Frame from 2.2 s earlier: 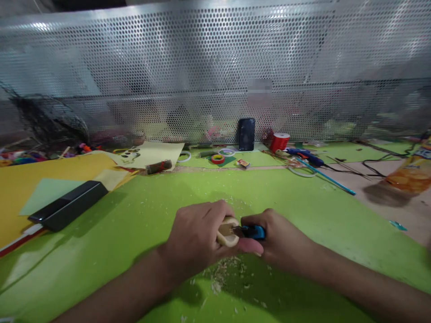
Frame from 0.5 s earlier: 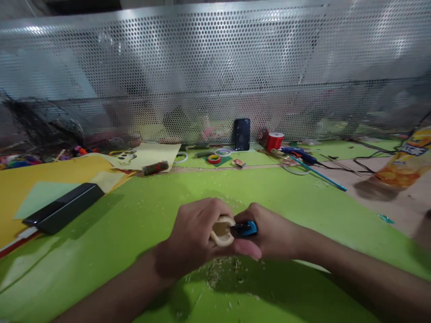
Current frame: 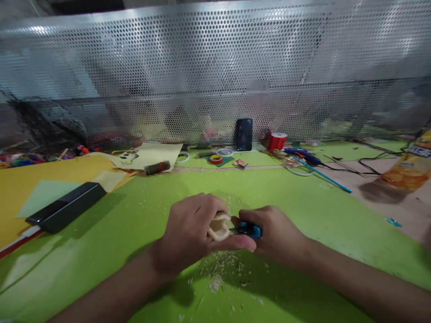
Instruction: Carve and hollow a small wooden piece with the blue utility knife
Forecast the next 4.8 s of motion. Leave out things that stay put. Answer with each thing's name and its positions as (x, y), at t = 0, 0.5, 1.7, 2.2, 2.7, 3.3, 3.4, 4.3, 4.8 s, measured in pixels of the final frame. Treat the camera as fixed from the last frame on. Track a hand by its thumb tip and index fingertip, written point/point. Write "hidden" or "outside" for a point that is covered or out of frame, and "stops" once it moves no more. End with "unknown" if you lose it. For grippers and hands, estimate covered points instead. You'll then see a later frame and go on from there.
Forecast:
small hollow wooden piece: (220, 226) (222, 238) (226, 242) (227, 240) (224, 232) (222, 232) (222, 232) (231, 254) (231, 248)
blue utility knife: (249, 230) (247, 236) (248, 238) (248, 236) (249, 233) (250, 233) (250, 233) (252, 246) (251, 242)
left hand: (259, 246)/(224, 216) (261, 258)/(226, 230) (258, 247)/(230, 235) (259, 245)/(233, 231) (256, 238)/(228, 226) (262, 253)/(228, 224) (261, 253)/(228, 225) (264, 256)/(234, 243) (261, 249)/(234, 239)
right hand: (241, 235)/(246, 237) (246, 246)/(248, 240) (255, 250)/(250, 244) (253, 250)/(250, 243) (242, 242)/(249, 238) (247, 243)/(252, 241) (247, 245)/(253, 242) (259, 260)/(253, 252) (258, 258)/(252, 252)

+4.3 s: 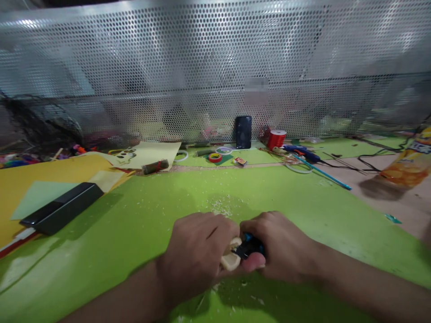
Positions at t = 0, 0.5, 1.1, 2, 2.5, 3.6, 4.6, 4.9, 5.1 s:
small hollow wooden piece: (231, 255) (231, 249) (224, 242) (230, 251) (231, 254) (230, 250) (230, 255) (230, 255) (232, 249)
blue utility knife: (251, 245) (251, 241) (252, 240) (249, 244) (248, 244) (249, 241) (249, 242) (248, 241) (247, 237)
left hand: (264, 256)/(234, 243) (261, 249)/(234, 239) (263, 254)/(233, 231) (263, 258)/(233, 238) (260, 253)/(233, 241) (261, 251)/(234, 236) (260, 252)/(232, 240) (256, 246)/(232, 240) (255, 240)/(232, 236)
right hand: (259, 259)/(253, 251) (258, 257)/(252, 251) (235, 254)/(251, 243) (239, 252)/(248, 243) (246, 251)/(248, 243) (241, 249)/(248, 242) (245, 252)/(248, 244) (254, 249)/(249, 243) (254, 247)/(248, 240)

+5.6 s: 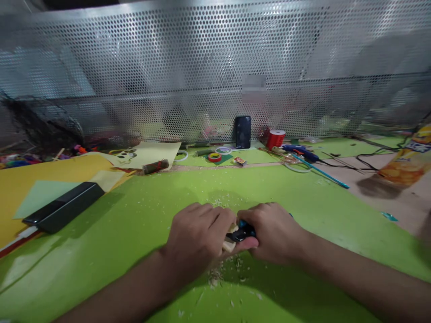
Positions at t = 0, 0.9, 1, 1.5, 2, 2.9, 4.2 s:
blue utility knife: (245, 231) (247, 234) (247, 235) (247, 236) (247, 233) (248, 233) (248, 243)
left hand: (251, 234)/(230, 230) (250, 239)/(232, 228) (249, 240)/(232, 229) (250, 239)/(235, 236) (255, 238)/(235, 230) (252, 240)/(233, 226) (254, 251)/(237, 235)
right hand: (251, 241)/(249, 235) (245, 242)/(247, 236) (247, 244)/(246, 238) (252, 246)/(250, 238) (250, 243)/(250, 237) (247, 244)/(248, 237) (250, 254)/(248, 249)

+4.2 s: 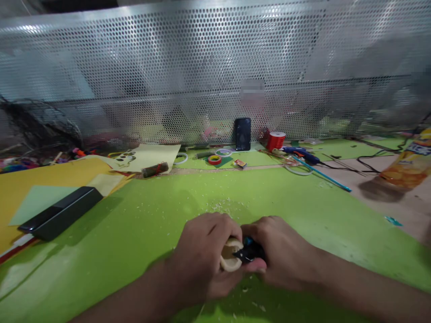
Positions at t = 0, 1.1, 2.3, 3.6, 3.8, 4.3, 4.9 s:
left hand: (257, 261)/(239, 244) (252, 246)/(231, 239) (253, 248)/(228, 240) (261, 269)/(234, 246) (259, 271)/(237, 254) (261, 259)/(234, 245) (259, 257)/(232, 239)
right hand: (253, 262)/(250, 256) (253, 252)/(254, 246) (254, 253)/(255, 247) (238, 270)/(250, 255) (245, 272)/(249, 259) (253, 258)/(249, 250) (250, 256)/(249, 248)

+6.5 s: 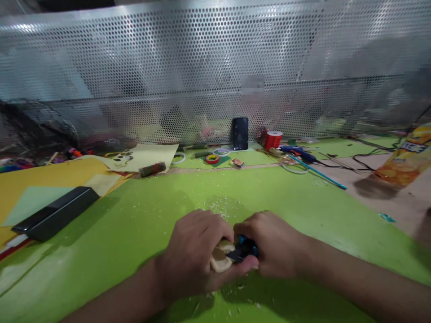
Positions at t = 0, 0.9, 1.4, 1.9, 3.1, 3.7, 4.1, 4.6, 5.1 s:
small hollow wooden piece: (222, 256) (221, 257) (210, 228) (208, 229) (212, 223) (212, 224) (213, 219) (208, 213) (194, 198)
blue utility knife: (244, 249) (248, 258) (258, 241) (255, 216) (232, 225) (254, 250) (250, 246) (222, 217) (220, 212)
left hand: (252, 258)/(231, 247) (261, 296)/(231, 251) (223, 242)/(225, 235) (197, 186)/(221, 216) (209, 201)/(218, 217) (205, 194)/(221, 214) (211, 198)/(219, 214) (208, 192)/(211, 209) (216, 192)/(202, 201)
right hand: (251, 257)/(247, 250) (243, 277)/(243, 262) (241, 253)/(257, 253) (231, 218)/(242, 221) (227, 230)/(223, 233) (227, 229)/(221, 237) (227, 224)/(223, 234) (219, 225)/(219, 221) (209, 216)/(209, 214)

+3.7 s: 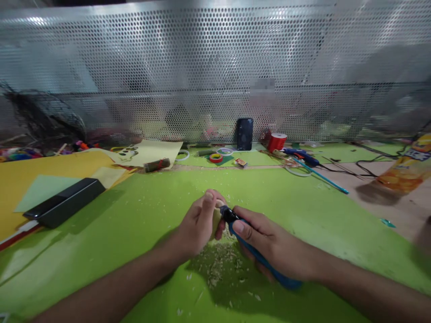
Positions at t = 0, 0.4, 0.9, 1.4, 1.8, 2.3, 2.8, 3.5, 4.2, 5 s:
small hollow wooden piece: (216, 219) (217, 215) (212, 209) (199, 194) (202, 198) (202, 220) (204, 231) (206, 225) (207, 222) (210, 231)
blue utility knife: (256, 246) (253, 242) (225, 213) (224, 208) (228, 212) (232, 222) (235, 227) (234, 226) (235, 217) (236, 226)
left hand: (211, 190)/(225, 211) (216, 195)/(223, 211) (213, 188)/(214, 205) (221, 189)/(207, 197) (224, 196)/(209, 199) (235, 236)/(214, 210) (239, 251)/(217, 220) (231, 226)/(216, 216) (242, 232)/(216, 212) (236, 228)/(218, 221)
right hand: (231, 224)/(224, 232) (231, 220)/(226, 230) (222, 221)/(222, 218) (213, 212)/(213, 210) (212, 221)/(218, 222) (231, 237)/(237, 234) (238, 241)/(243, 235) (233, 237)/(236, 238) (240, 228)/(239, 226) (242, 236)/(235, 233)

